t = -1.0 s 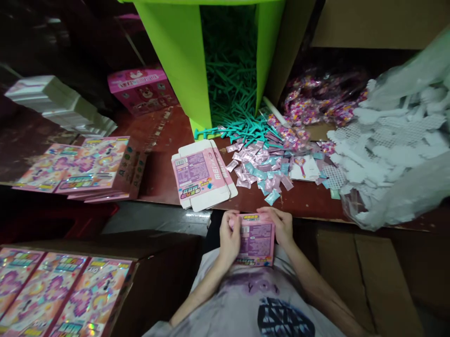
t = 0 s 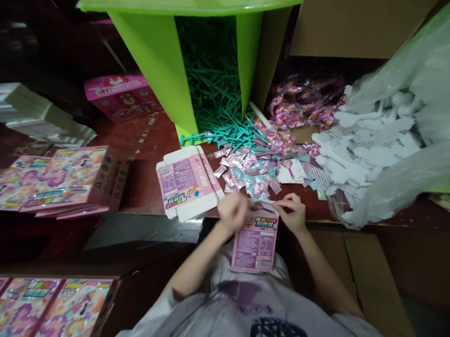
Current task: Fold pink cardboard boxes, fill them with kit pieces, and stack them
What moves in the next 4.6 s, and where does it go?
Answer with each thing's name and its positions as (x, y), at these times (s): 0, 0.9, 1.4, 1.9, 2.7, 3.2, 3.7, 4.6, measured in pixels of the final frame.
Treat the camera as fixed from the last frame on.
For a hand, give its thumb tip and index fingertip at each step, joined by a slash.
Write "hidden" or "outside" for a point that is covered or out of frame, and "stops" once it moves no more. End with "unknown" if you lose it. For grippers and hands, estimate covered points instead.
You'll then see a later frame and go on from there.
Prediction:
pink cardboard kit box: (255, 240) (254, 235) (255, 234) (255, 246) (251, 247) (251, 251) (252, 257) (250, 263)
teal plastic tool: hidden (223, 135) (252, 194) (241, 212) hidden hidden hidden hidden
white plastic mesh wand: hidden (330, 137) (308, 125) (278, 176) (258, 201) (251, 206) hidden hidden
bag of colorful beads: hidden hidden (297, 125) (255, 193) (234, 199) (242, 213) hidden hidden
left hand: (249, 192)/(254, 200) (237, 142)/(239, 144) (250, 193)/(247, 179) (243, 203)/(247, 195) (231, 196)/(219, 191) (241, 215)/(242, 205) (237, 223)/(235, 203) (241, 228)/(244, 229)
right hand: (270, 206)/(269, 208) (337, 128)/(344, 116) (299, 125)/(301, 131) (262, 180)/(262, 187) (266, 179)/(260, 181) (257, 208)/(256, 210) (271, 222)/(262, 216) (265, 234)/(263, 230)

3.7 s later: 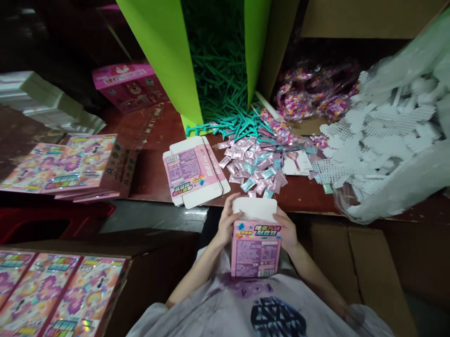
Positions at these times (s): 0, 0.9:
left hand: (241, 211)/(239, 192) (245, 216)/(248, 217)
right hand: (275, 212)/(266, 206) (269, 223)/(267, 219)

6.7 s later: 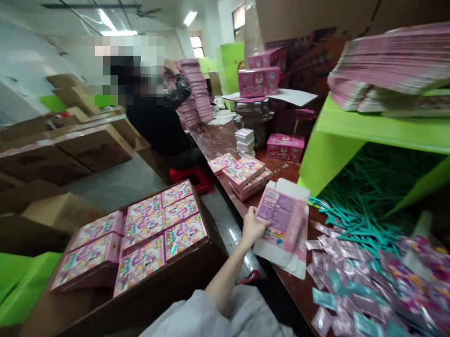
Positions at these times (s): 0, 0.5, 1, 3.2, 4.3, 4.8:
pink cardboard kit box: (281, 219) (315, 267) (288, 336) outside outside outside
teal plastic tool: hidden hidden hidden hidden (341, 219) outside
left hand: (273, 225)/(264, 214) (273, 240)/(290, 245) unknown

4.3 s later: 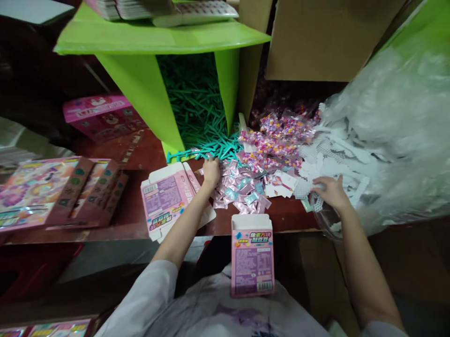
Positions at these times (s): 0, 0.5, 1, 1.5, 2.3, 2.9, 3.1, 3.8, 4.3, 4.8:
pink cardboard kit box: (252, 257) (254, 255) (253, 262) (253, 265) (253, 265) (248, 266) (248, 264) (250, 275) stops
teal plastic tool: (211, 158) (258, 206) hidden hidden hidden hidden hidden hidden hidden hidden
white plastic mesh wand: (309, 188) (290, 142) (289, 166) (288, 200) (283, 198) (274, 201) (258, 207) (251, 220) (257, 229) hidden
bag of colorful beads: hidden (284, 155) (266, 182) (242, 218) (251, 223) (240, 233) hidden hidden hidden hidden
left hand: (218, 165)/(222, 164) (236, 200)/(238, 196) (244, 222)/(243, 218) (236, 214)/(228, 208) (245, 216)/(256, 217) (234, 236)/(241, 230) (235, 227)/(238, 234) (243, 220)/(240, 209) (246, 230)/(250, 226) (256, 243)/(253, 242)
right hand: (311, 187)/(312, 185) (290, 149)/(297, 148) unknown

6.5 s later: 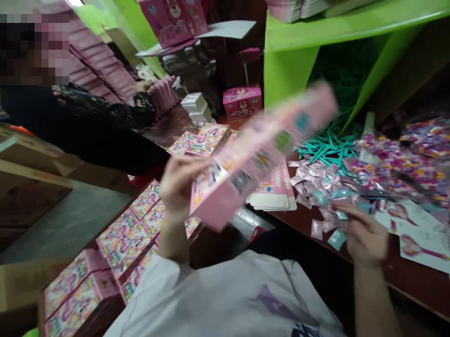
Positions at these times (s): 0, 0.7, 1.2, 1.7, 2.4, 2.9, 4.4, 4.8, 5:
pink cardboard kit box: (257, 157) (206, 135) stops
pink cardboard kit box: (271, 187) (265, 178) (268, 177) (280, 195) (310, 265) (313, 264) (338, 289) (340, 281) (340, 281)
white picture card: (423, 247) (423, 247) (423, 247) (423, 247) (423, 247) (423, 247) (340, 243) hidden hidden
small foil sachet: hidden hidden hidden hidden hidden hidden hidden (332, 192) (322, 189)
left hand: (216, 183)/(203, 162) (217, 176)/(218, 168) (224, 178)/(220, 168) (248, 197)/(264, 194) (296, 233)/(300, 231) (312, 228)/(310, 225) (360, 252)/(365, 248) (339, 203)/(341, 199) (332, 194)/(331, 194)
right hand: (345, 218)/(338, 205) (284, 186)/(285, 184) (284, 182)/(289, 182) (291, 222)/(300, 211) (341, 242)/(335, 241) (342, 244)/(343, 242) (381, 251)/(368, 245) outside outside

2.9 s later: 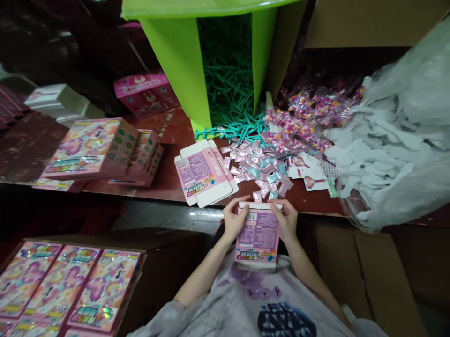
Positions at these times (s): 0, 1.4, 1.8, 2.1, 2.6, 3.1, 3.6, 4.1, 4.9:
pink cardboard kit box: (258, 234) (279, 242) (280, 235) (280, 235) (280, 235) (280, 235) (280, 235) (285, 235) (286, 237)
white picture card: (315, 181) (276, 205) hidden hidden hidden hidden hidden hidden hidden
teal plastic tool: hidden hidden hidden hidden hidden (230, 138) (282, 207) hidden hidden
white plastic mesh wand: hidden hidden hidden (341, 140) (317, 151) (341, 161) (335, 198) (316, 204) (281, 183)
bag of colorful beads: hidden hidden hidden hidden (312, 125) (337, 132) (328, 170) (327, 178) (323, 192)
small foil sachet: hidden hidden (260, 167) (252, 167) (242, 160) (235, 148) hidden hidden hidden
left hand: (249, 205)/(248, 202) (283, 206)/(286, 201) (266, 174)/(267, 171) (259, 169)/(260, 169) (244, 162)/(245, 154) (239, 144)/(239, 143) (269, 203)/(270, 203) (290, 207)/(290, 206) (286, 193)/(279, 183)
right hand: (273, 206)/(274, 204) (296, 197)/(290, 197) (332, 158)/(337, 150) (344, 139)/(343, 138) (305, 135)/(313, 127) (344, 120)/(342, 132) (347, 161)/(338, 179) (339, 178)/(326, 185) (337, 192)/(332, 194)

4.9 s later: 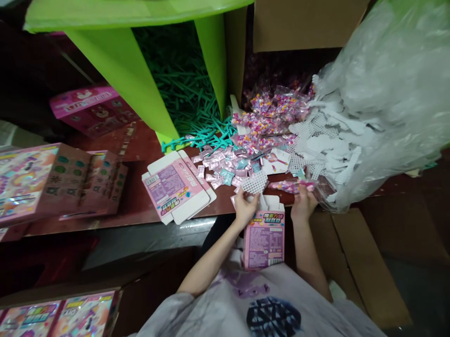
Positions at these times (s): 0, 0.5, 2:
white plastic mesh wand: (254, 184) (244, 192) hidden
bag of colorful beads: (292, 186) (284, 194) hidden
left hand: (259, 193)/(252, 185) (249, 201)/(235, 189) (237, 221)/(246, 215)
right hand: (303, 184)/(300, 186) (287, 190)/(294, 188) (288, 212)/(270, 206)

